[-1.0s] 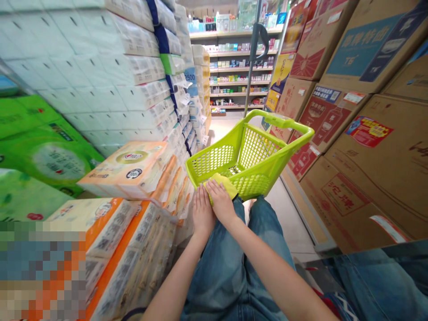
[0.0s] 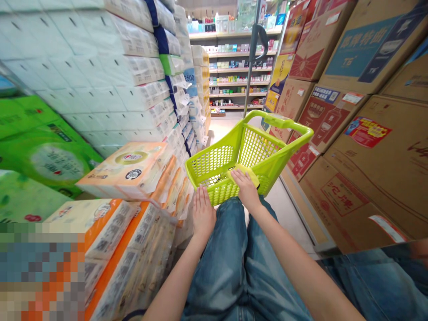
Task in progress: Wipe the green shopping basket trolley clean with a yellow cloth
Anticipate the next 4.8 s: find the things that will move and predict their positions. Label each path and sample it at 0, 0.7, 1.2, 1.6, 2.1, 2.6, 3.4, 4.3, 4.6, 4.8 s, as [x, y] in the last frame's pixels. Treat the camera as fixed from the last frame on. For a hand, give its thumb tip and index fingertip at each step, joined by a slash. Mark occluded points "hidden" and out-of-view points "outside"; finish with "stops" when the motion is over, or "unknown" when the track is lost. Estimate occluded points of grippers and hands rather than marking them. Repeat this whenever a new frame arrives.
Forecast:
yellow cloth: [246, 176] [247, 175] [224, 186] [257, 170] [228, 183] [234, 182] [236, 181] [223, 186] [243, 175] [242, 178]
right hand: [242, 187]/[229, 172] [242, 185]/[230, 172] [211, 197]/[202, 185] [250, 181]/[240, 166] [222, 196]/[209, 183] [224, 192]/[217, 177] [229, 191]/[220, 176] [214, 199]/[205, 185] [239, 188]/[226, 174] [233, 189]/[223, 174]

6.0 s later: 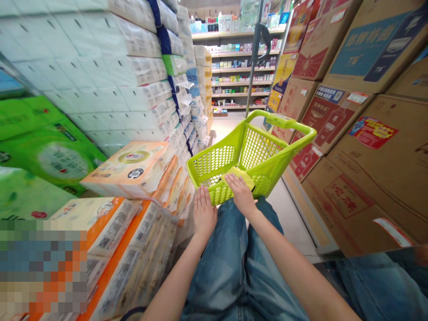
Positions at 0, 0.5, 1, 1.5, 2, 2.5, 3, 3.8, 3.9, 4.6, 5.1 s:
yellow cloth: [241, 177] [224, 185] [245, 177] [246, 175] [224, 186] [249, 175] [236, 179] [245, 175] [254, 172] [250, 174] [227, 184]
right hand: [238, 190]/[225, 176] [212, 198]/[204, 185] [238, 189]/[229, 172] [242, 188]/[229, 173] [212, 197]/[204, 185] [243, 188]/[233, 171] [235, 193]/[221, 178] [242, 189]/[229, 172] [248, 186]/[237, 168] [245, 187]/[233, 171] [218, 198]/[206, 185]

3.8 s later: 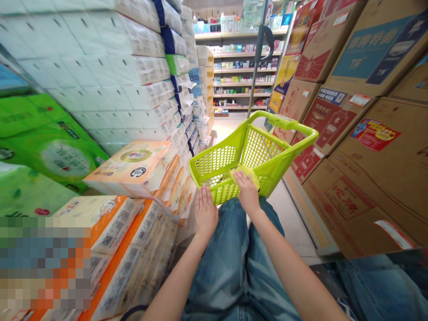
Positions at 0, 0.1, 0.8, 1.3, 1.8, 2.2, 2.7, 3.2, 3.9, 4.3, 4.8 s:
yellow cloth: [247, 176] [256, 173] [252, 174] [229, 184] [238, 181] [239, 179] [225, 186] [254, 174] [256, 173] [224, 186] [251, 174]
right hand: [243, 189]/[231, 172] [250, 186]/[239, 168] [247, 187]/[235, 171] [220, 198]/[208, 185] [232, 192]/[224, 175] [237, 193]/[223, 178] [218, 199]/[208, 185] [249, 187]/[239, 169] [250, 187]/[239, 169] [215, 199]/[205, 185] [246, 187]/[236, 170]

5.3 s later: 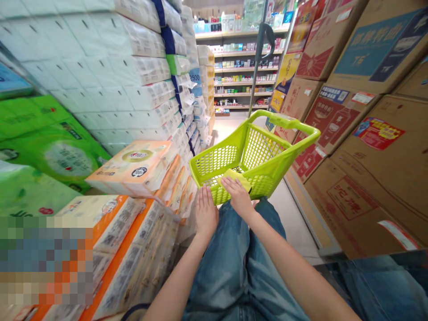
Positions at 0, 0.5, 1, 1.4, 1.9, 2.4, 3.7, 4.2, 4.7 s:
yellow cloth: [237, 179] [225, 186] [254, 173] [227, 185] [246, 178] [250, 175] [225, 185] [254, 177] [263, 173]
right hand: [235, 193]/[221, 180] [217, 197]/[207, 184] [249, 187]/[239, 169] [216, 198]/[207, 186] [239, 190]/[230, 173] [246, 188]/[233, 173] [214, 198]/[204, 186] [244, 188]/[235, 172] [256, 184]/[243, 171]

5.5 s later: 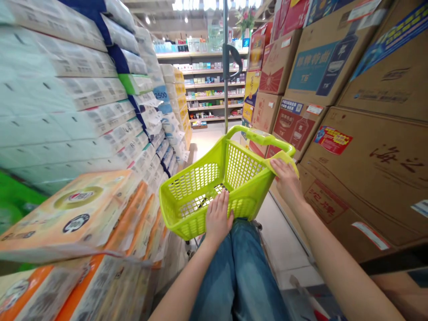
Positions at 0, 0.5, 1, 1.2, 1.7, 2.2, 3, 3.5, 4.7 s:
yellow cloth: [286, 163] [249, 185] [267, 177] [244, 190] [274, 172] [272, 173] [278, 167] [253, 182] [240, 190]
right hand: [280, 177]/[268, 163] [245, 201]/[227, 188] [256, 192]/[242, 175] [237, 205]/[221, 191] [260, 182]/[251, 167] [264, 187]/[248, 172] [270, 179]/[260, 164] [250, 197]/[232, 183] [231, 205]/[217, 191]

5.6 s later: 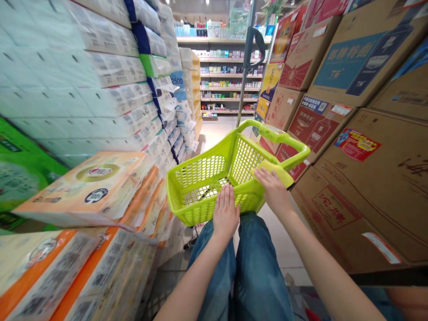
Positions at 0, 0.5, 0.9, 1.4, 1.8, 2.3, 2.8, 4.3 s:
yellow cloth: [277, 173] [250, 184] [292, 165] [272, 176] [274, 176] [293, 164] [256, 183] [252, 185]
right hand: [268, 186]/[253, 172] [241, 198]/[229, 183] [283, 178]/[273, 160] [265, 192]/[249, 176] [262, 190]/[251, 171] [284, 176]/[274, 159] [253, 197]/[236, 182] [246, 201]/[232, 185]

